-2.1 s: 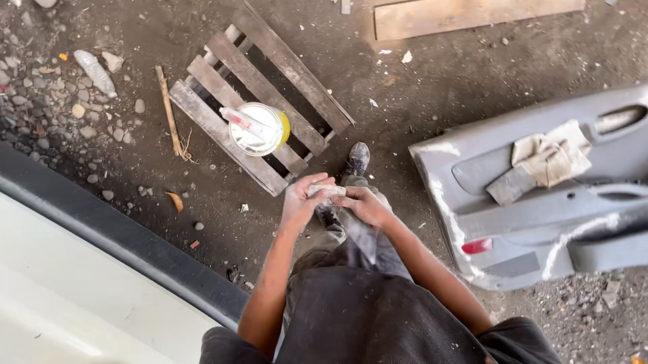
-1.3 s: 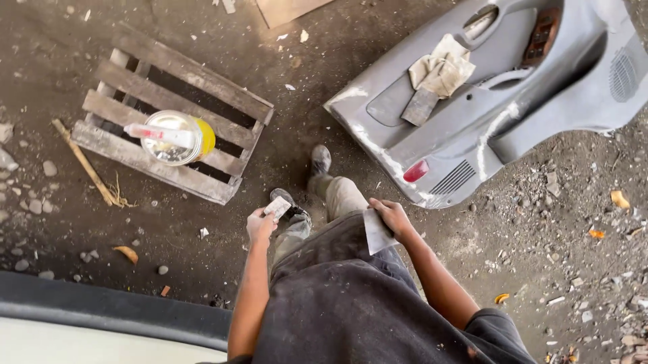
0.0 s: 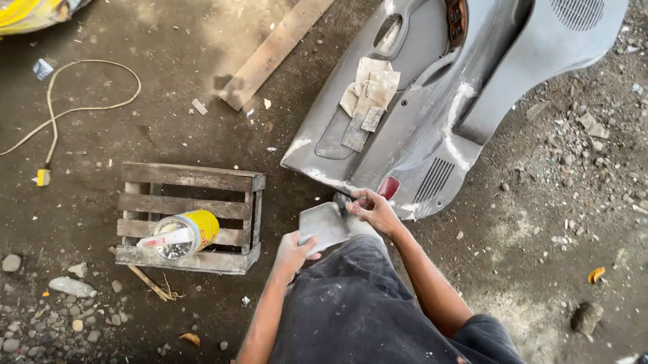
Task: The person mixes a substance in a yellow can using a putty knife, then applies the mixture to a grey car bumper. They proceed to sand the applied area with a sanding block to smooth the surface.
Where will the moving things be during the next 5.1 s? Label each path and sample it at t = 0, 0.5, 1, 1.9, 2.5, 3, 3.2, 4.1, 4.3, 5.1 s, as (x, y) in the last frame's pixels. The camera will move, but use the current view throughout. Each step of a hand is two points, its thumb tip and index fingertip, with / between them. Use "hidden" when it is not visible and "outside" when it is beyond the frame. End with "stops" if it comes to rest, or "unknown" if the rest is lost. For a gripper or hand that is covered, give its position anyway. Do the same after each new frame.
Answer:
large metal putty spreader: (324, 226) (287, 255) (299, 239) (278, 215) (239, 261) (299, 351) outside outside outside (346, 361)
small stained metal putty spreader: hidden hidden hidden (294, 201) (339, 295) (330, 338) (321, 356) (327, 362) outside outside
crumpled beige rag: (371, 87) (370, 74) (399, 46) (420, 47) stops
left hand: (317, 238)/(319, 234) (282, 263)/(284, 267) (296, 248)/(297, 254) (280, 226)/(280, 225) (204, 276)/(211, 274) outside/(316, 317) outside/(326, 325) (270, 353)/(316, 336) (272, 344)/outside (335, 341)/(372, 348)
right hand: (348, 208)/(351, 194) (357, 124)/(362, 74) (406, 57)/(409, 46) (291, 219)/(287, 180) (359, 301)/(362, 295) (317, 360)/(331, 323) outside/(330, 325) outside/(334, 337) outside/(322, 355) outside

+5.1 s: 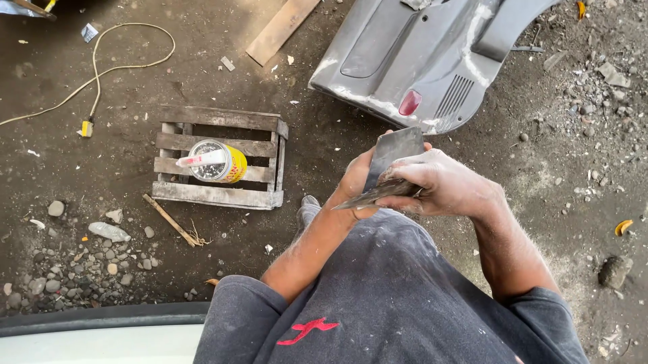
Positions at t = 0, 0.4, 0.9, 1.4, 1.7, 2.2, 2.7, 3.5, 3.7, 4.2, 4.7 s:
large metal putty spreader: (395, 157) (397, 161) (379, 140) (351, 119) (367, 125) (349, 138) (341, 126) (324, 162) (316, 140) (319, 129) (320, 127)
small stained metal putty spreader: (377, 194) (383, 203) (398, 162) (376, 179) (378, 177) (446, 131) (451, 108) (368, 147) (352, 167) (367, 138) (366, 149)
left hand: (385, 134)/(420, 138) (376, 126)/(426, 135) (313, 123)/(380, 97) (286, 151)/(324, 97) (339, 129)/(342, 108) (320, 129)/(319, 120) (357, 150)/(343, 133) (322, 146)/(338, 117) (295, 126)/(343, 112) (289, 118)/(340, 92) (302, 109)/(332, 92)
right hand: (387, 209)/(387, 189) (388, 210)/(393, 194) (392, 187)/(398, 157) (365, 190)/(385, 162) (372, 189)/(380, 154) (431, 138)/(448, 116) (440, 122)/(454, 97) (366, 160)/(381, 130) (349, 176)/(363, 150) (363, 146)/(382, 126) (370, 161)/(381, 146)

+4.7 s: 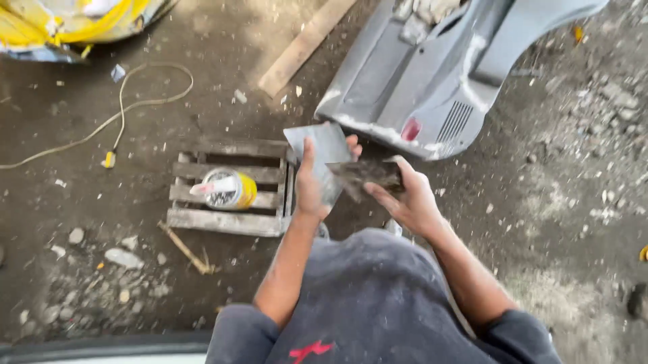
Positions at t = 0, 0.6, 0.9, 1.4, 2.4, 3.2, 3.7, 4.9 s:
large metal putty spreader: (321, 157) (327, 177) (331, 198) (320, 214) (329, 176) (279, 224) (275, 220) (311, 240)
small stained metal putty spreader: (364, 177) (361, 185) (409, 150) (366, 185) (364, 185) (329, 236) (311, 224) (295, 175)
left hand: (303, 141)/(332, 125) (337, 175)/(347, 168) (329, 194)/(333, 189) (325, 205)/(330, 193) (318, 195)/(321, 194) (265, 241)/(246, 211) (296, 246)/(259, 202) (286, 230)/(291, 214)
right hand: (368, 188)/(378, 173) (375, 199)/(380, 173) (421, 157)/(422, 141) (351, 203)/(353, 189) (365, 182)/(362, 168) (349, 238)/(321, 243) (326, 233)/(303, 225) (318, 195)/(293, 189)

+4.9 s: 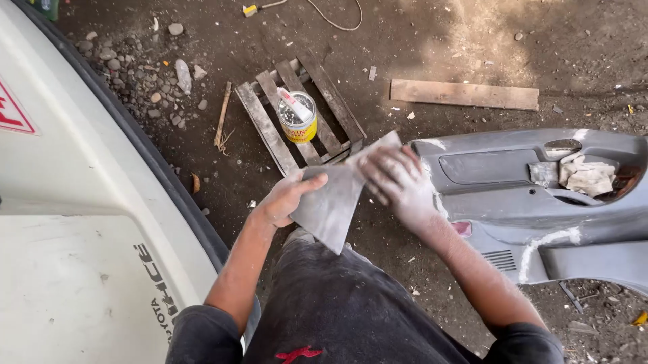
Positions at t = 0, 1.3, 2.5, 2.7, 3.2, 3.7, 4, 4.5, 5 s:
large metal putty spreader: (329, 204) (275, 117) (260, 197) (267, 185) (305, 137) (289, 155) (286, 181) (284, 159) (286, 149)
small stained metal putty spreader: (375, 154) (295, 111) (296, 172) (295, 153) (304, 107) (324, 91) (349, 122) (341, 169) (337, 149)
white and red hardener tube: (295, 104) (295, 104) (282, 155) (279, 148) stops
round metal can lid: (297, 109) (297, 109) (297, 109) (297, 109) (283, 102) (278, 77) (311, 92) (291, 86) (291, 86)
left hand: (325, 178)/(335, 175) (235, 113)/(238, 105) (259, 195)/(253, 196) (267, 186)/(261, 179) (305, 137)/(290, 128) (286, 157)/(280, 148) (284, 179)/(288, 184) (279, 158)/(282, 161) (291, 239)/(290, 245)
right hand: (370, 184)/(363, 160) (293, 107)/(295, 106) (285, 165)/(293, 158) (284, 145)/(285, 146) (291, 100)/(287, 88) (316, 84)/(316, 84) (344, 108)/(344, 110) (335, 161)/(341, 157) (337, 151)/(340, 143)

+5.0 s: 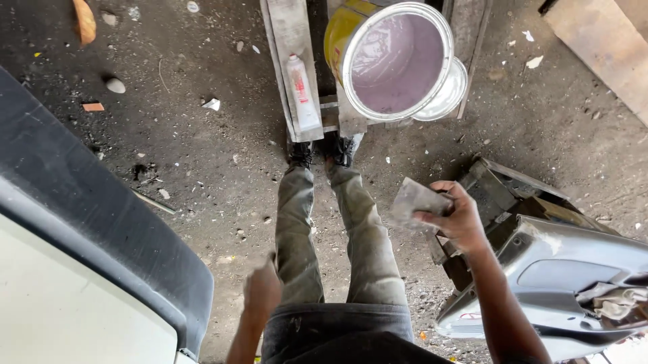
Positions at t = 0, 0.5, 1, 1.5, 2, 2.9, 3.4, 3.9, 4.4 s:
large metal putty spreader: (324, 153) (342, 153) (352, 136) (324, 97) (374, 65) (287, 88) (370, 45) (356, 92) (348, 98)
small stained metal putty spreader: (418, 203) (388, 55) (379, 46) (452, 95) (424, 80) (392, 49) (468, 106) (431, 89) (381, 123)
left hand: (277, 268)/(272, 265) (344, 164)/(359, 141) (352, 155)/(362, 131) (328, 109)/(319, 85) (361, 64)/(363, 57) (285, 110)/(277, 83) (360, 51)/(361, 62) (330, 90)/(332, 76) (341, 112)/(349, 102)
right hand: (418, 215)/(428, 189) (393, 60)/(387, 50) (374, 60)/(378, 51) (450, 103)/(450, 87) (429, 116)/(423, 92) (395, 61)/(401, 31) (478, 116)/(489, 111) (427, 136)/(417, 112) (380, 164)/(360, 144)

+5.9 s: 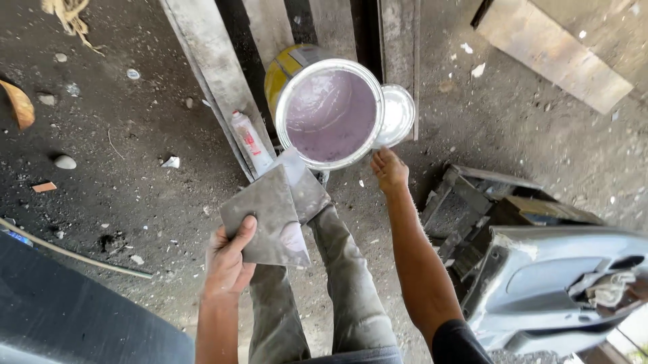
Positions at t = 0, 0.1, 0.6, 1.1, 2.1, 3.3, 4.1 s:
large metal putty spreader: (266, 219) (265, 220) (217, 247) (192, 265) (178, 307) hidden outside
small stained metal putty spreader: (304, 185) (302, 185) (242, 204) (212, 220) (185, 264) hidden outside
white and red hardener tube: (252, 143) (252, 143) (252, 143) (252, 143) (248, 130) hidden outside
round metal can lid: (394, 115) (394, 115) (365, 123) (327, 117) (314, 126) stops
left hand: (249, 223)/(252, 214) (248, 225)/(251, 216) (202, 255)/(204, 242) (181, 274)/(184, 260) (168, 316)/(171, 303) unknown
right hand: (387, 150)/(388, 148) (386, 145)/(394, 144) (347, 182)/(344, 178) (287, 163)/(301, 121) (241, 143)/(253, 106) unknown

